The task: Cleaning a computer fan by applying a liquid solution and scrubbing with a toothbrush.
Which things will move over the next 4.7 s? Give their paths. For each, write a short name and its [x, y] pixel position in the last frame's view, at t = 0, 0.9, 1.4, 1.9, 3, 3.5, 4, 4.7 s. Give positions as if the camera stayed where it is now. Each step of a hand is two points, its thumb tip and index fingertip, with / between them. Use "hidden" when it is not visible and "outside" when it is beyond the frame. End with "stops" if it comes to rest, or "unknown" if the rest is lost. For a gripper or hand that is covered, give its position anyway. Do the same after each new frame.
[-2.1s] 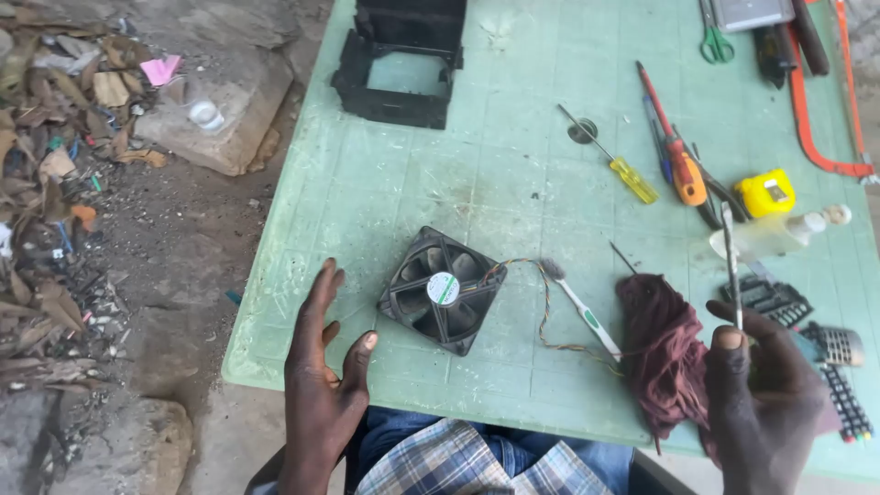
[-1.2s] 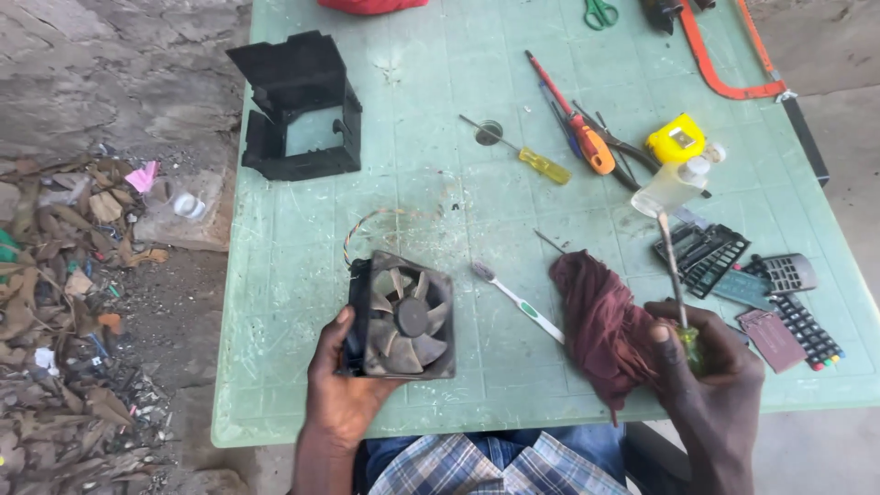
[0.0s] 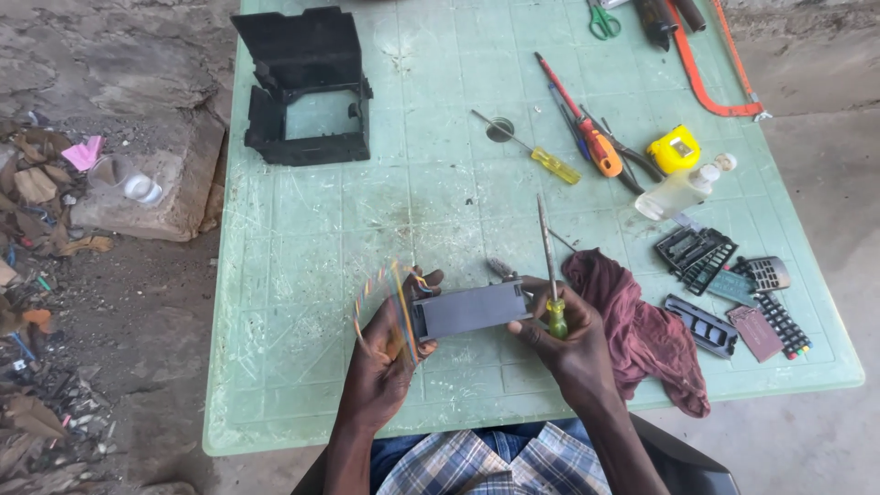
black computer fan: [470, 311] [408, 361] [419, 351] [438, 345] [374, 311] [341, 325] [330, 331] [336, 345]
yellow-handled flat screwdriver: [551, 271] [595, 262] [540, 223] stops
white and green toothbrush: [503, 271] [503, 271] [503, 271] [558, 296] [479, 359] [519, 304] [465, 375] [510, 363]
left hand: [423, 334]/[420, 275] [290, 328]/[377, 319] [317, 301]/[399, 291] [339, 294]/[430, 309] [239, 357]/[343, 293] [171, 340]/[291, 308] [154, 347]/[280, 311] [182, 314]/[285, 302]
right hand: [511, 325]/[536, 322] [590, 287]/[586, 265] [563, 303]/[551, 300] [583, 328]/[570, 329] [517, 391]/[507, 412] [542, 327]/[530, 315] [487, 389]/[472, 374] [523, 378]/[520, 371]

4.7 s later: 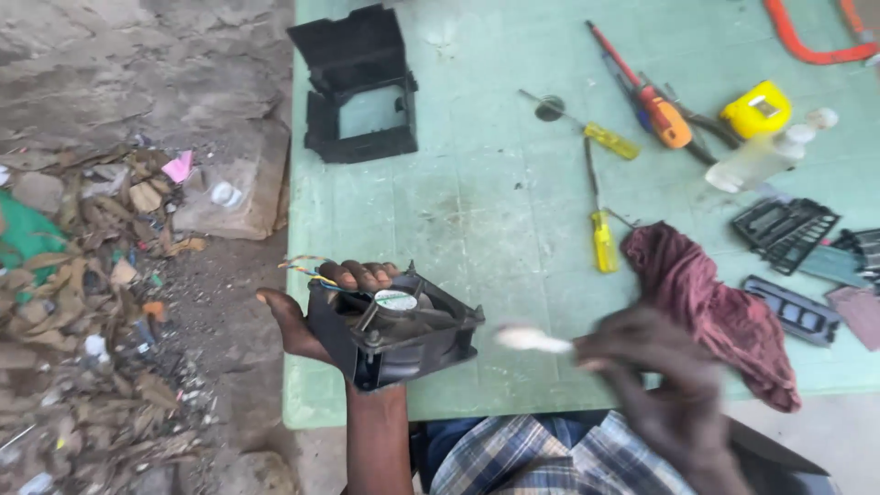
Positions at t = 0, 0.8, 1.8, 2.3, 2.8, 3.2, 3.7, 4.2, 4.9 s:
black computer fan: [396, 327] [348, 370] [295, 331] [346, 345] [400, 361] [468, 316] [507, 266] [533, 265] [516, 260]
yellow-handled flat screwdriver: [598, 209] [598, 209] [598, 209] [598, 209] [591, 120] [596, 74] [590, 82] stops
yellow-handled thin screwdriver: [583, 127] [583, 127] [583, 127] [583, 127] [587, 67] [609, 14] stops
white and green toothbrush: [567, 346] [730, 301] [466, 438] [534, 252] [504, 179] [535, 133] [617, 288] stops
maroon cloth: [708, 305] [682, 308] [476, 376] [530, 247] [519, 178] [524, 145] [531, 140] stops
small clear plastic bottle: [755, 162] [755, 162] [755, 162] [755, 162] [755, 162] [755, 162] [755, 162] [764, 170] [618, 233]
left hand: [265, 298]/[349, 287] [248, 327]/[306, 328] [170, 341]/[235, 320] unknown
right hand: [581, 362]/[577, 354] [689, 310]/[731, 336] [482, 385]/[442, 364] [513, 271]/[504, 223] [489, 188]/[478, 155] [531, 151]/[537, 118] [713, 239]/[761, 205] [748, 180]/[790, 150] [629, 222]/[615, 213]

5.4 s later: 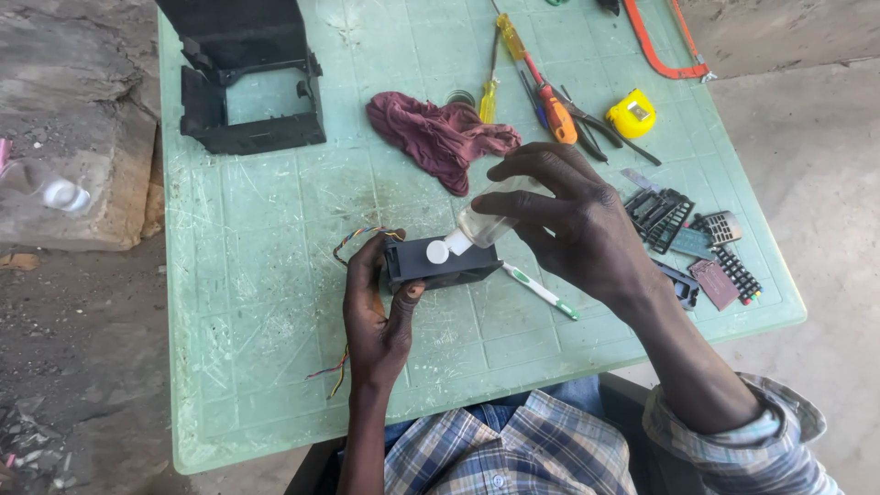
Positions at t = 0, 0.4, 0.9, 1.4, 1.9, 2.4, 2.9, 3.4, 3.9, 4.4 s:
white and green toothbrush: [531, 283] [531, 283] [531, 283] [531, 283] [531, 283] [537, 261] [503, 266] [453, 297] [482, 260] [479, 290]
small clear plastic bottle: [495, 214] [487, 217] [484, 217] [597, 192] stops
left hand: [414, 283]/[388, 235] [414, 282]/[392, 234] [412, 283]/[389, 235] [437, 282]/[403, 237] [428, 285]/[394, 248] [431, 282]/[400, 256] [440, 282]/[402, 259] [431, 290]/[403, 265] [427, 298]/[405, 267] [437, 293]/[405, 269]
right hand: [510, 197]/[476, 206] [492, 199]/[462, 210] [493, 197]/[462, 212] [590, 208]/[596, 173] [588, 203]/[612, 174] [554, 281]/[555, 277] [534, 290]/[519, 269] [496, 315]/[477, 293] [507, 293]/[490, 273] [516, 304]/[500, 287]

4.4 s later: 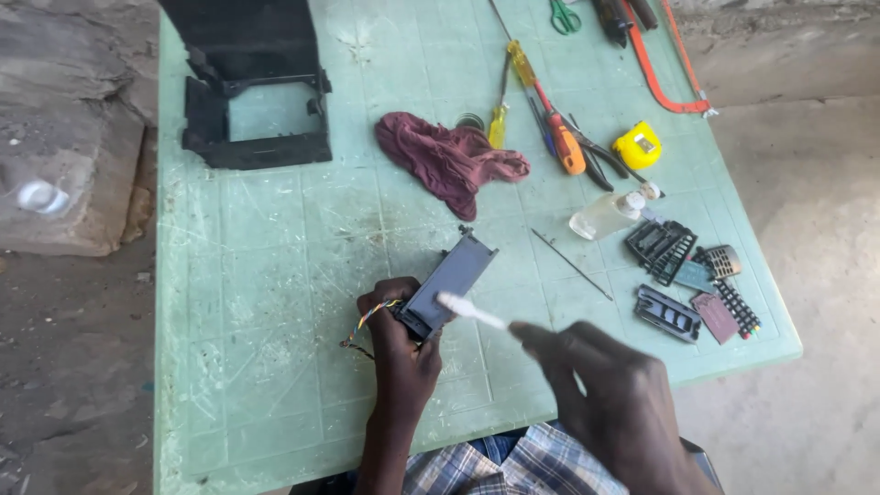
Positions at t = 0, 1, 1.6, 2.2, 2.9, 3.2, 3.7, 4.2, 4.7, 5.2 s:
black computer fan: [447, 286] [444, 284] [460, 272] [471, 278] [493, 256] [497, 255] [491, 257] [506, 257] [503, 259] [510, 260]
white and green toothbrush: [503, 326] [529, 259] [527, 300] [649, 313] [652, 279] [649, 267] [645, 260] [647, 260] [624, 255] [634, 267]
left hand: [446, 319]/[415, 294] [446, 316]/[411, 297] [422, 337]/[435, 280] [496, 269]/[505, 275] [488, 275]/[518, 245] [490, 269]/[519, 243] [495, 277]/[516, 245] [520, 303]/[540, 197] [519, 300]/[533, 201] [527, 306]/[537, 205]
right hand: [537, 339]/[521, 320] [542, 287]/[526, 276] [551, 335]/[533, 315] [646, 324]/[616, 310] [621, 300]/[610, 289] [621, 288]/[608, 275] [619, 284]/[604, 274] [623, 275]/[609, 268] [604, 275]/[590, 261] [604, 283]/[589, 267]

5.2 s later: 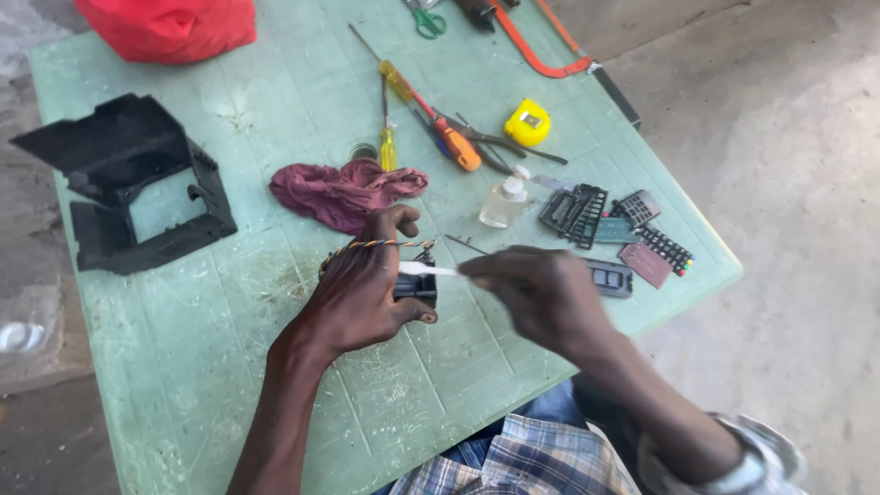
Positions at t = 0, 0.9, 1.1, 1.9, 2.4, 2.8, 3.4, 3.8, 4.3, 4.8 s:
black computer fan: [403, 282] [388, 305] [381, 320] [345, 376] [326, 394] [319, 362] [318, 339] [328, 338] stops
white and green toothbrush: [461, 274] [464, 319] [459, 332] [458, 322] [432, 345] [430, 356] [443, 323] [438, 312] [398, 336] [391, 349]
left hand: [434, 319]/[411, 224] [420, 324]/[380, 287] [419, 342]/[381, 302] [356, 401]/[305, 387] [322, 439]/[258, 434] [298, 401]/[252, 360] [360, 368]/[331, 307] [364, 364]/[343, 315] [366, 357]/[344, 317] [360, 362]/[344, 316]
right hand: [478, 283]/[464, 271] [478, 328]/[461, 322] [482, 341]/[465, 332] [473, 342]/[458, 332] [451, 362]/[437, 344] [452, 366]/[435, 359] [462, 334]/[450, 322] [452, 317]/[437, 311] [429, 328]/[410, 333] [426, 348]/[410, 344]

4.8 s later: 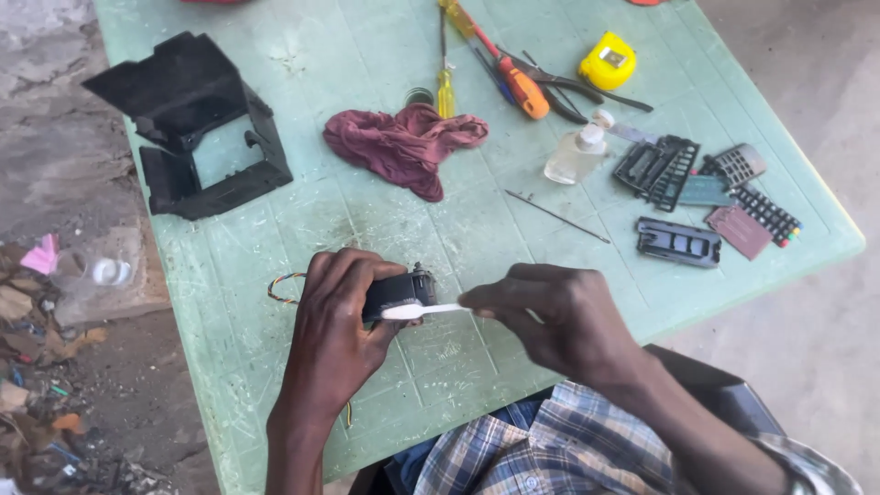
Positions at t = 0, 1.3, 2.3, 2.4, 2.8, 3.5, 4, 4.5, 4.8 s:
black computer fan: [392, 294] [399, 290] [420, 290] [422, 282] [424, 299] [449, 317] [441, 314] [437, 290] [439, 290]
white and green toothbrush: [451, 308] [494, 298] [524, 253] [467, 321] [517, 269] [496, 333] [497, 317] [661, 172] [610, 140]
left hand: [416, 319]/[401, 271] [411, 310]/[379, 283] [419, 315]/[388, 287] [423, 312]/[393, 283] [425, 326]/[400, 293] [463, 342]/[438, 308] [440, 336]/[410, 302] [447, 317]/[410, 290] [451, 325]/[415, 292]
right hand: [488, 309]/[471, 304] [507, 317]/[498, 304] [538, 274]/[532, 262] [507, 324]/[499, 312] [528, 283]/[520, 266] [523, 322]/[505, 321] [533, 296]/[516, 293] [579, 214]/[623, 167] [548, 187]/[573, 157]

